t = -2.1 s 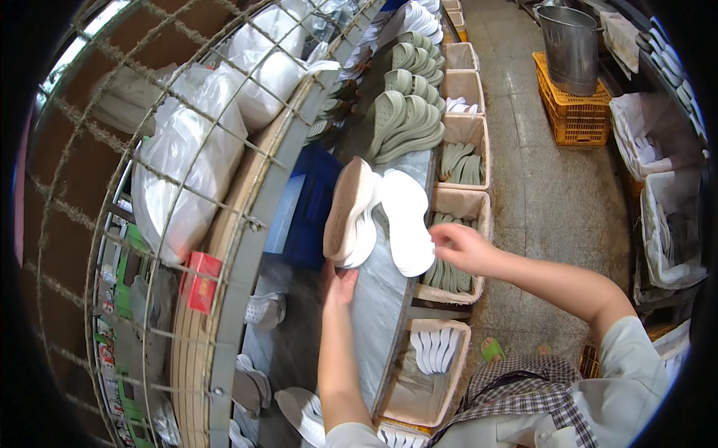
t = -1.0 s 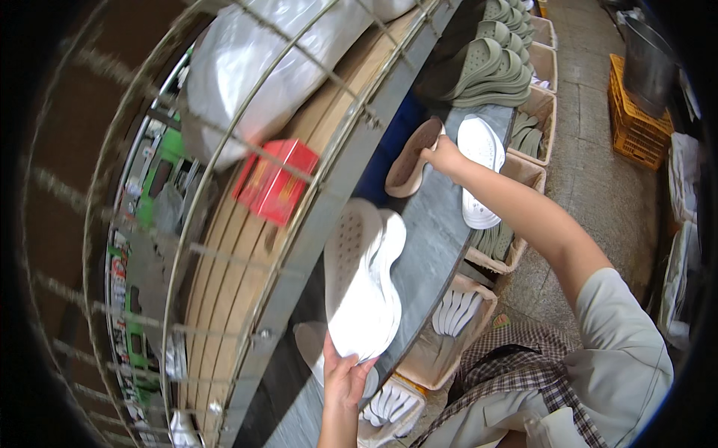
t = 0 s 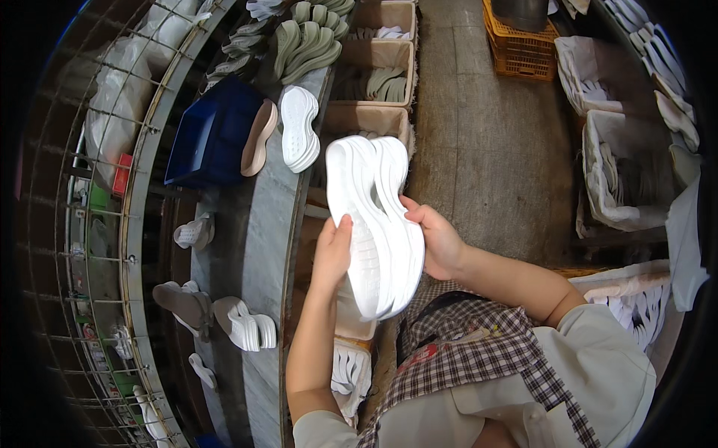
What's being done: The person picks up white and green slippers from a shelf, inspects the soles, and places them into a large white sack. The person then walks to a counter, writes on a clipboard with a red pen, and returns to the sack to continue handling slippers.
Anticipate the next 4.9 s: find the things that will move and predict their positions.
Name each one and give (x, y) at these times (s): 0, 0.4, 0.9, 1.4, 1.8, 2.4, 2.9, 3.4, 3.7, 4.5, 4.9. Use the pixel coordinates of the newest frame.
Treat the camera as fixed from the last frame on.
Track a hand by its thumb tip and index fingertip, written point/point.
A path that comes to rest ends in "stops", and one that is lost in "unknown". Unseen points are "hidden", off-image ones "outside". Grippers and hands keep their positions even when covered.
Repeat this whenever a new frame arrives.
white sole with gray tread: (359, 227) (359, 260) (361, 263) (337, 267) (329, 263) (340, 263) (318, 281) (327, 279) (326, 293) (383, 301) (328, 297)
white sole with gray tread: (398, 224) (389, 255) (391, 258) (373, 244) (370, 240) (371, 215) (359, 256) (359, 248) (360, 259) (393, 261) (351, 257)
left hand: (345, 217)/(356, 214) (366, 248)/(387, 243) (364, 254)/(383, 247) (348, 256)/(360, 239) (345, 250)/(357, 235) (336, 266)/(328, 248) (325, 262)/(343, 247) (350, 273)/(331, 249) (359, 284)/(343, 260) (376, 289)/(349, 267) (349, 277)/(333, 262)
right hand: (405, 209)/(379, 199) (397, 227)/(393, 243) (396, 234)/(393, 249) (383, 273)/(377, 235) (388, 288)/(374, 234) (392, 283)/(372, 251) (387, 261)/(354, 258) (404, 315)/(381, 275) (408, 318)/(389, 288) (405, 306)/(387, 256) (396, 316)/(365, 261)

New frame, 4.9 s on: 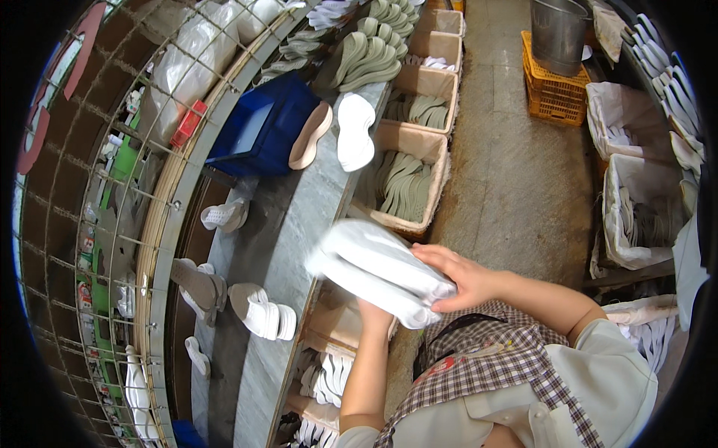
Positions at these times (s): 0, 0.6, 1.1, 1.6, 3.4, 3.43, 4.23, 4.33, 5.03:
white sole with gray tread: (368, 287) (315, 283) (297, 270) (282, 258) (306, 122) (307, 123) (300, 139) stops
white sole with gray tread: (388, 259) (456, 207) (445, 217) (438, 220) (292, 277) stops
left hand: (390, 272)/(374, 257) (318, 280)/(338, 266) (310, 273)/(323, 251) (290, 267)/(306, 262) (286, 150)/(282, 158) (289, 151)/(282, 159) (210, 264)/(212, 266) (218, 244)/(223, 251) (227, 238)/(234, 234)
right hand: (434, 310)/(415, 252) (484, 204)/(449, 208) (468, 208)/(437, 212) (459, 211)/(429, 216) (476, 244)/(460, 247) (475, 244)/(460, 247) (417, 275)/(411, 280) (413, 278)/(407, 282) (380, 262)/(377, 258)

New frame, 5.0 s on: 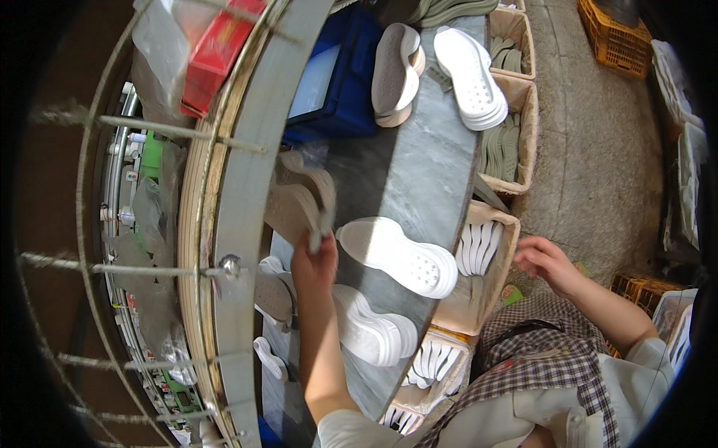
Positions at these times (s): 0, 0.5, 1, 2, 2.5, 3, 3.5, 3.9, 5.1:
pair of white soles: (301, 202) (554, 232) (594, 254) (631, 278) (621, 245) (624, 229) (612, 248) (619, 242) (555, 309)
left hand: (302, 234)/(311, 226) (568, 328)/(550, 268) (667, 299)/(669, 273) (639, 257)/(642, 269) (611, 235)/(616, 229) (610, 235)/(606, 208) (604, 236)/(593, 211) (616, 242)/(611, 219) (538, 302)/(562, 272)
right hand: (529, 254)/(519, 247) (595, 243)/(552, 210) (640, 235)/(611, 235) (654, 269)/(622, 281) (651, 250)/(629, 236) (653, 283)/(639, 228) (640, 282)/(642, 232) (645, 273)/(629, 246) (619, 335)/(598, 309)

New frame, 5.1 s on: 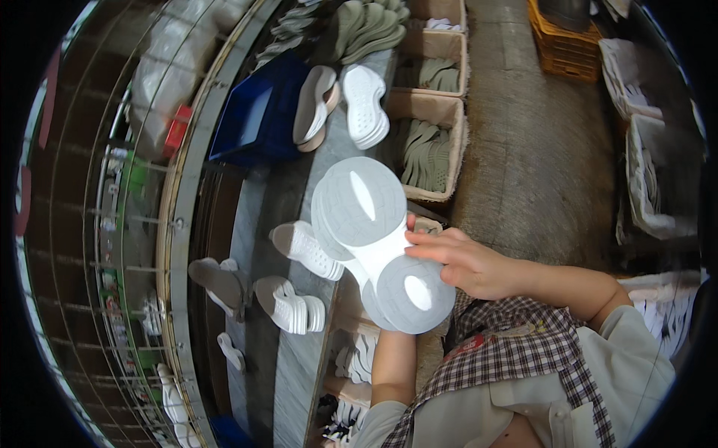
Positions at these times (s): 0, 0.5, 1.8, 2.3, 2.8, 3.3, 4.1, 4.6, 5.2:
pair of white soles: (379, 244) (342, 236) (290, 244) stops
stack of four white soles: (218, 286) (218, 286) (227, 288) (314, 383) (350, 382) (361, 398) (381, 401) (404, 398) (404, 399)
left hand: (381, 246)/(404, 225) (329, 290)/(296, 280) (243, 308)/(249, 304) (340, 424)/(342, 411) (334, 388)/(336, 374) unknown
right hand: (437, 273)/(413, 247) (344, 227)/(341, 228) (389, 300)/(391, 298) (351, 375)/(357, 361) (385, 398)/(383, 357) (389, 403)/(400, 357) (411, 382)/(408, 370) (434, 367)/(424, 379) (433, 371)/(423, 376)

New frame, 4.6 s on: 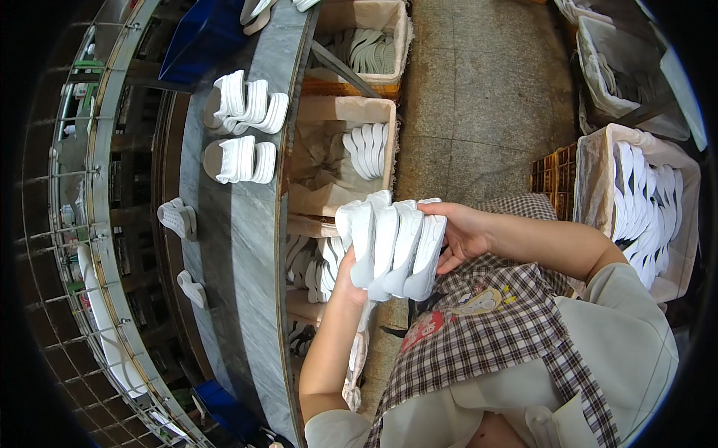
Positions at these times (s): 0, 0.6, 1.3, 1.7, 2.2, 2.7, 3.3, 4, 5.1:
stack of four white soles: (390, 246) (390, 245) (332, 195) (330, 192) (336, 200) (363, 213) (347, 216) (351, 229) (350, 225)
left hand: (367, 231)/(389, 223) (363, 224)/(390, 220) (309, 202)/(321, 180) (297, 204)/(309, 179) (308, 205)/(319, 181) (324, 215)/(335, 189) (317, 238)/(338, 194) (300, 271)/(326, 213) (302, 239)/(322, 201)
right hand: (420, 202)/(410, 236) (420, 204)/(408, 231) (409, 242)/(393, 168) (407, 239)/(387, 175) (410, 216)/(393, 154) (432, 179)/(402, 171) (440, 192)/(377, 168) (459, 187)/(400, 175) (451, 190)/(403, 179)

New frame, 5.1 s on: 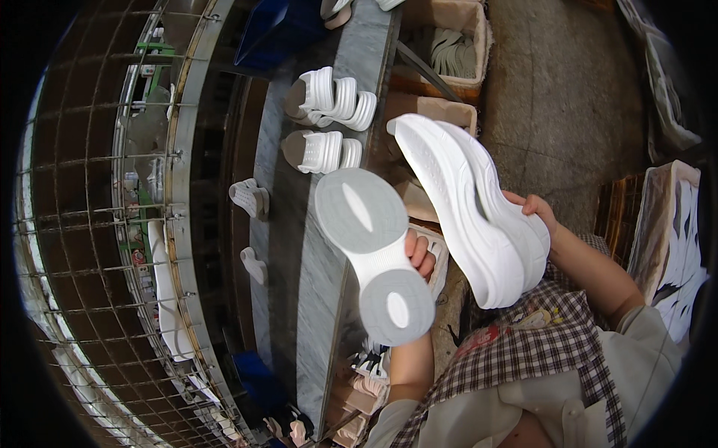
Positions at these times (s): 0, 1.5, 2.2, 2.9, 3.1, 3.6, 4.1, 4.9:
stack of four white soles: (429, 233) (475, 190) (463, 187) (414, 167) (410, 169) (411, 166) (411, 169) (347, 162)
left hand: (381, 240)/(405, 206) (470, 297)/(446, 251) (445, 184)/(440, 179) (402, 164)/(381, 154) (400, 168)/(383, 159) (405, 175)/(381, 164) (434, 185)/(409, 170) (308, 224)/(280, 216)
right hand: (526, 212)/(483, 194) (490, 191)/(478, 174) (481, 188)/(496, 170) (421, 176)/(422, 177) (420, 186)/(425, 182) (425, 191)/(427, 191) (430, 204)/(428, 199) (472, 263)/(474, 258)

